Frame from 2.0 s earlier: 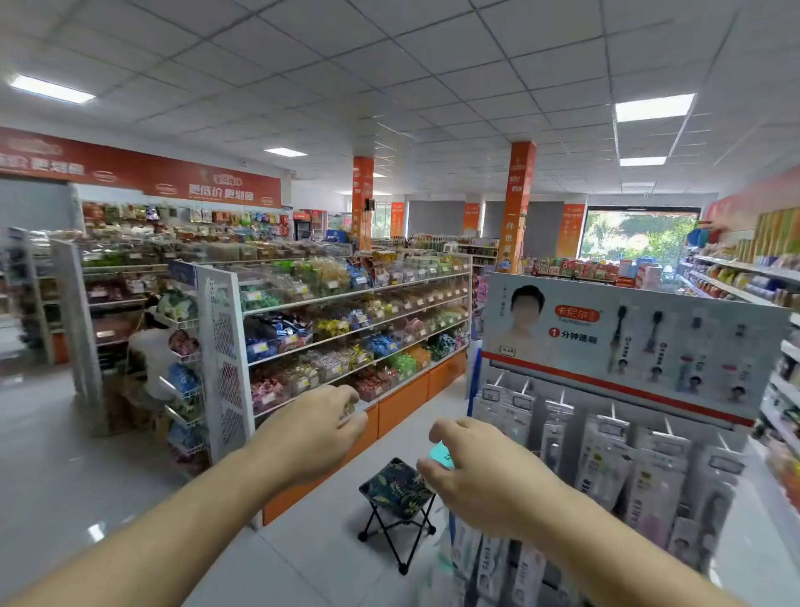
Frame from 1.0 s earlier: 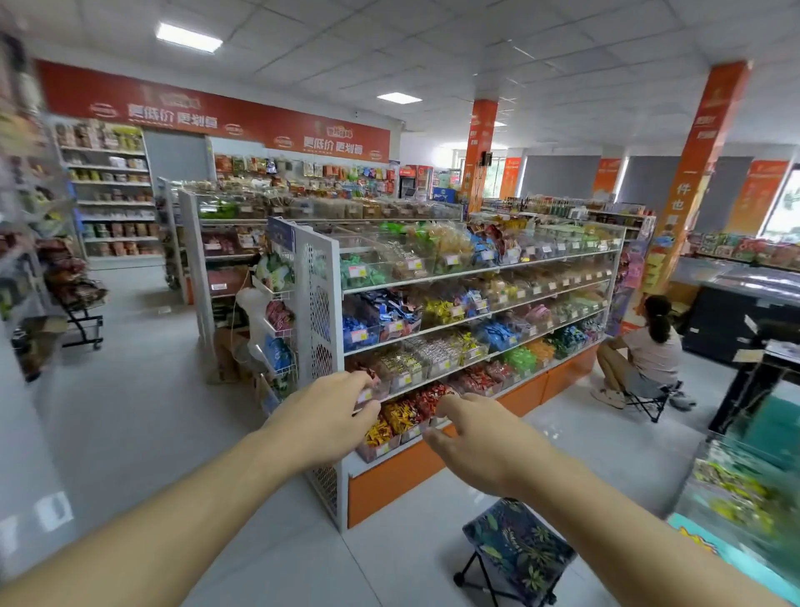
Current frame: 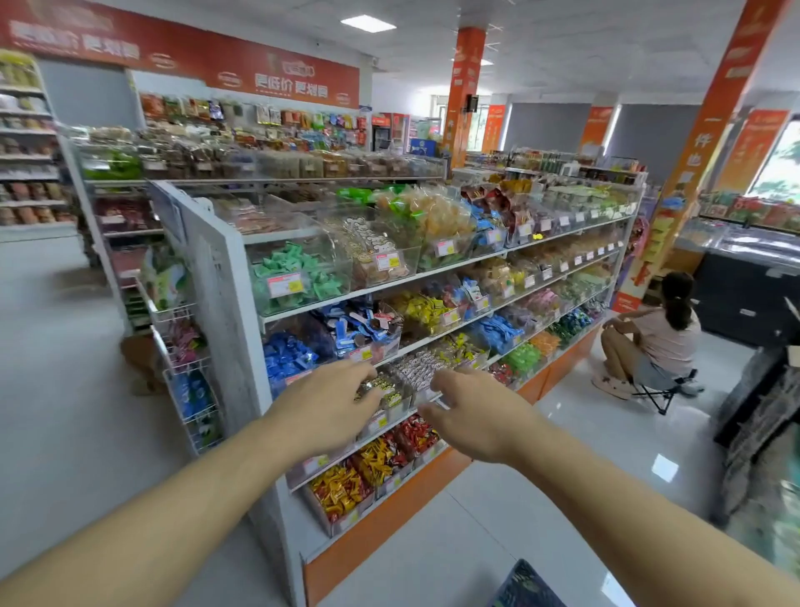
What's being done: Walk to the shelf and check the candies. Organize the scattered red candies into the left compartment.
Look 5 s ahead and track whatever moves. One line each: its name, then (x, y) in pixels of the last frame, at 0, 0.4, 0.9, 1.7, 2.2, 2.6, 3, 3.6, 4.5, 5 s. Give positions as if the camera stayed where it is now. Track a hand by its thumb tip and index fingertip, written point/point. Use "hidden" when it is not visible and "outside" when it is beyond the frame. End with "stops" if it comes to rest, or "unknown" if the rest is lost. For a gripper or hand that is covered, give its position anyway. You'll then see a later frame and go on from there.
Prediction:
left hand: (382, 384)/(380, 375) (398, 329)/(397, 327) (385, 327)/(383, 322) (389, 385)/(384, 380) (395, 445)/(389, 439) (386, 465)/(378, 460) (406, 476)/(399, 471) (400, 473)/(393, 466) (411, 444)/(407, 434) (412, 442)/(410, 433)
right hand: (420, 398)/(441, 401) (421, 332)/(436, 338) (406, 321)/(411, 327) (401, 369)/(401, 374) (401, 435)/(394, 435) (394, 457)/(385, 449) (422, 466)/(415, 459) (417, 467)/(411, 461) (421, 432)/(412, 422) (419, 427)/(415, 428)

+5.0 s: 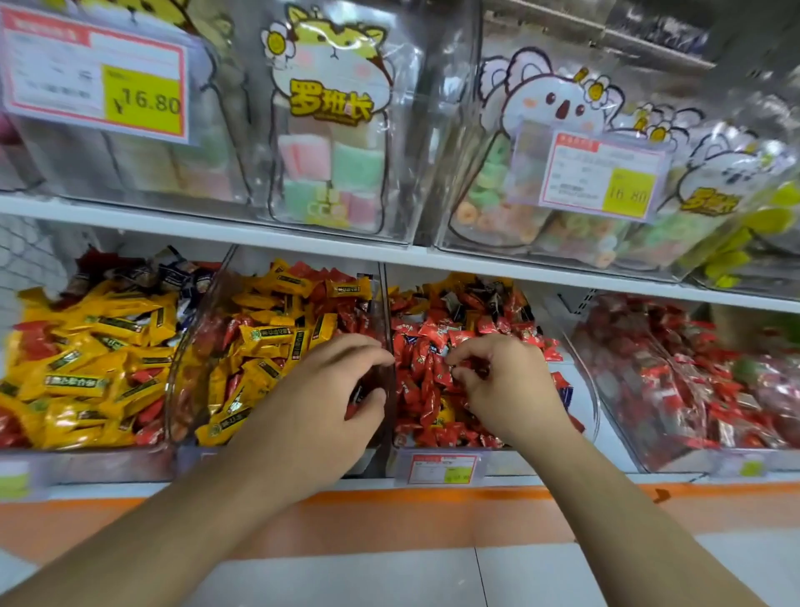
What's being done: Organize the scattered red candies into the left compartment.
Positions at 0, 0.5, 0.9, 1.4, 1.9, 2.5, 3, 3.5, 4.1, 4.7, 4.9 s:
red wrapped candy: (476, 367) (306, 367) hidden hidden hidden hidden hidden hidden hidden hidden hidden
red wrapped candy: hidden hidden hidden hidden (441, 352) (171, 358) hidden hidden hidden hidden hidden
red wrapped candy: hidden hidden hidden hidden hidden hidden hidden (420, 376) (371, 348) (45, 335) hidden
left hand: (386, 384)/(401, 353) (313, 379)/(307, 355) (115, 352)/(96, 332) (273, 391)/(292, 342) (297, 407)/(321, 375) (186, 365)/(194, 350) (241, 390)/(255, 326) (298, 418)/(317, 359) (304, 386)/(312, 357) (65, 343)/(57, 332) (59, 343)/(71, 308)
right hand: (462, 366)/(447, 361) (322, 375)/(326, 365) (300, 358)/(278, 348) (424, 385)/(421, 330) (454, 369)/(442, 343) (291, 365)/(282, 341) (460, 359)/(435, 344) (416, 394)/(407, 365) (387, 370)/(385, 351) (132, 378)/(122, 343) (110, 376)/(102, 308)

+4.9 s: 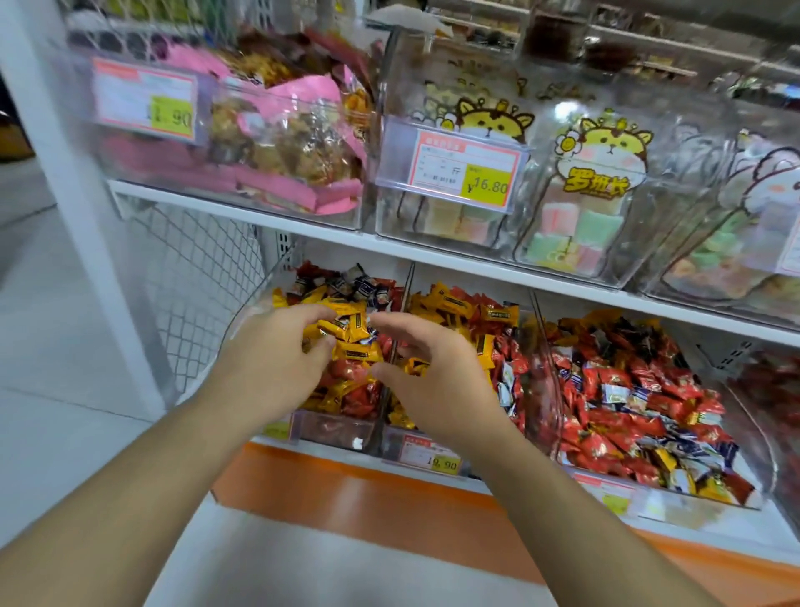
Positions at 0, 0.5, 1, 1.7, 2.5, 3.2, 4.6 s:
red wrapped candy: hidden hidden (587, 407) (472, 375) hidden hidden hidden
red wrapped candy: hidden hidden hidden hidden hidden (579, 414) outside
left hand: (335, 333)/(338, 309) (454, 372)/(466, 336) (488, 398)/(502, 375) (476, 389)/(469, 366) (443, 369)/(456, 329) (506, 411)/(524, 387) (254, 387)/(266, 379)
right hand: (374, 362)/(373, 312) (591, 393)/(573, 351) (599, 415)/(584, 407) (489, 394)/(492, 369) (558, 375)/(543, 340) (571, 415)/(565, 394) (337, 402)/(328, 374)

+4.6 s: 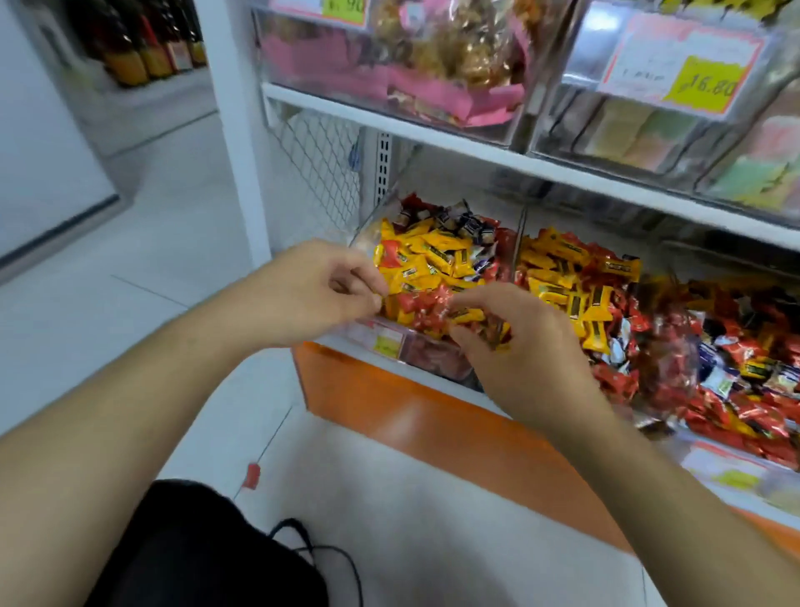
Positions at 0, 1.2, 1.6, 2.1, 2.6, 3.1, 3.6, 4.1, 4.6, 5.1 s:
red wrapped candy: (251, 476) (289, 404) hidden hidden hidden hidden hidden hidden hidden hidden
red wrapped candy: hidden hidden hidden hidden (713, 390) (676, 340) hidden hidden hidden hidden
left hand: (378, 304)/(390, 298) (288, 417)/(290, 406) (466, 278)/(468, 248) (707, 357)/(713, 335) (678, 376)/(692, 360) (681, 363)/(682, 327) (443, 264)/(449, 233) (465, 260)/(477, 236) (635, 339)/(658, 305) (638, 355)/(657, 333)
right hand: (456, 328)/(449, 301) (338, 447)/(328, 430) (529, 413)/(507, 390) (712, 409)/(707, 361) (712, 395)/(702, 379) (681, 360)/(688, 334) (517, 269)/(513, 234) (517, 296)/(526, 246) (691, 362)/(712, 296) (680, 377)/(679, 340)

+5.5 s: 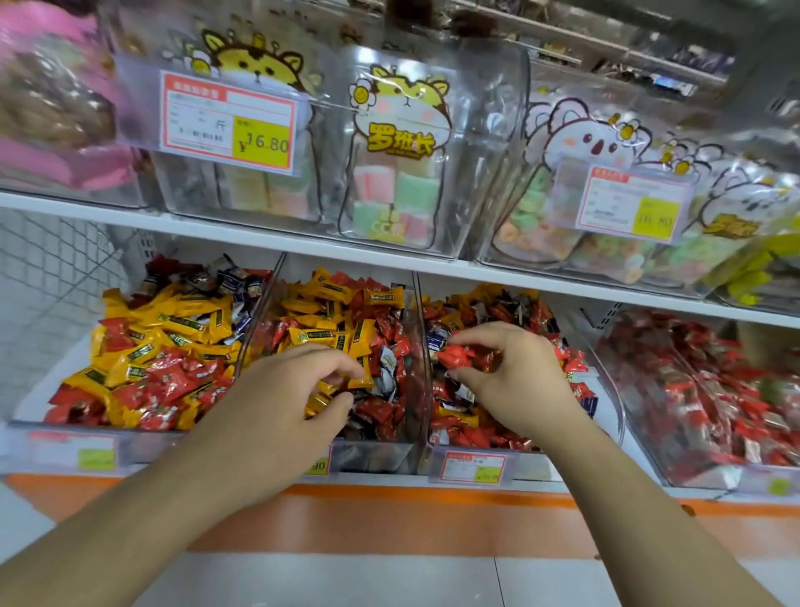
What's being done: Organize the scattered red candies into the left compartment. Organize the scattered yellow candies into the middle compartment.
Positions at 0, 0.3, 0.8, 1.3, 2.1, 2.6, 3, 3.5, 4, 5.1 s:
red wrapped candy: (455, 357) (363, 355) (242, 359) hidden hidden hidden hidden hidden hidden hidden
red wrapped candy: hidden hidden hidden hidden (461, 343) (461, 343) (453, 364) (387, 353) (100, 339) hidden
left hand: (352, 390)/(371, 371) (361, 357)/(358, 333) (232, 356)/(225, 348) (143, 350)/(147, 309) (373, 381)/(395, 349) (371, 390)/(394, 366) (364, 389)/(386, 368) (364, 372)/(363, 356) (156, 344)/(146, 332) (382, 401)/(401, 385)
right hand: (452, 369)/(451, 340) (367, 376)/(350, 342) (233, 384)/(230, 340) (186, 369)/(168, 305) (477, 364)/(464, 317) (476, 365)/(471, 324) (468, 363)/(465, 355) (418, 353)/(411, 342) (222, 365)/(217, 352) (455, 438)/(441, 412)

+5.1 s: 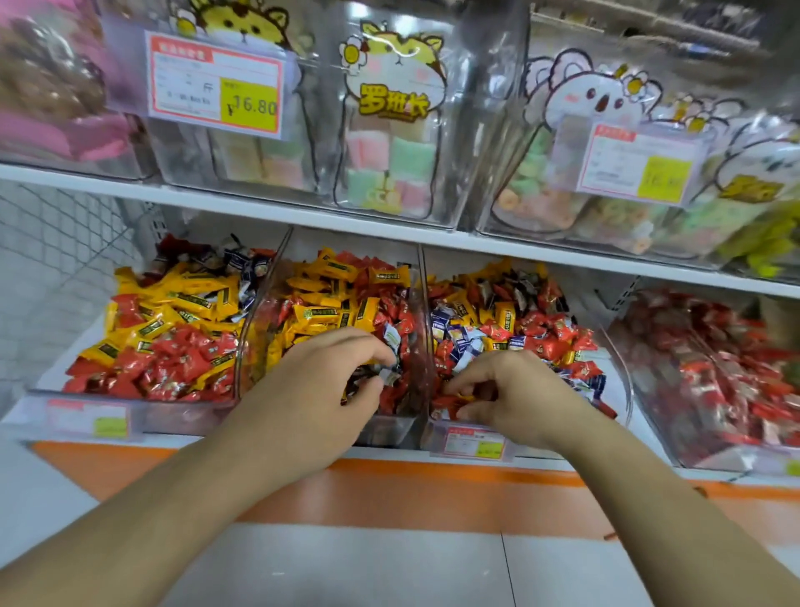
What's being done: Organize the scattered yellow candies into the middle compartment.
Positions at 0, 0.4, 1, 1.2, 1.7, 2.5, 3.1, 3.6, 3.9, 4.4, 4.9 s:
red wrapped candy: (448, 404) (453, 387) (324, 355) (198, 314) hidden hidden hidden hidden hidden hidden hidden
red wrapped candy: hidden hidden hidden hidden hidden hidden (349, 361) (259, 308) hidden hidden hidden
red wrapped candy: hidden hidden hidden hidden hidden hidden hidden hidden hidden (448, 356) (373, 344)
left hand: (381, 374)/(401, 359) (382, 386)/(402, 378) (337, 362)/(329, 354) (220, 320)/(202, 315) (168, 298)/(193, 286) (399, 379)/(423, 354) (365, 377)/(347, 360) (263, 329)/(271, 288) (342, 369)/(361, 330) (366, 384)/(388, 360) (374, 346)/(372, 322)
right hand: (458, 414)/(445, 389) (471, 380)/(460, 380) (361, 364)/(360, 355) (280, 328)/(276, 324) (306, 299)/(297, 275) (468, 402)/(454, 404) (377, 355)/(387, 338) (471, 330)/(459, 324) (440, 385)/(432, 342) (448, 360)/(442, 349) (375, 359)/(363, 340)

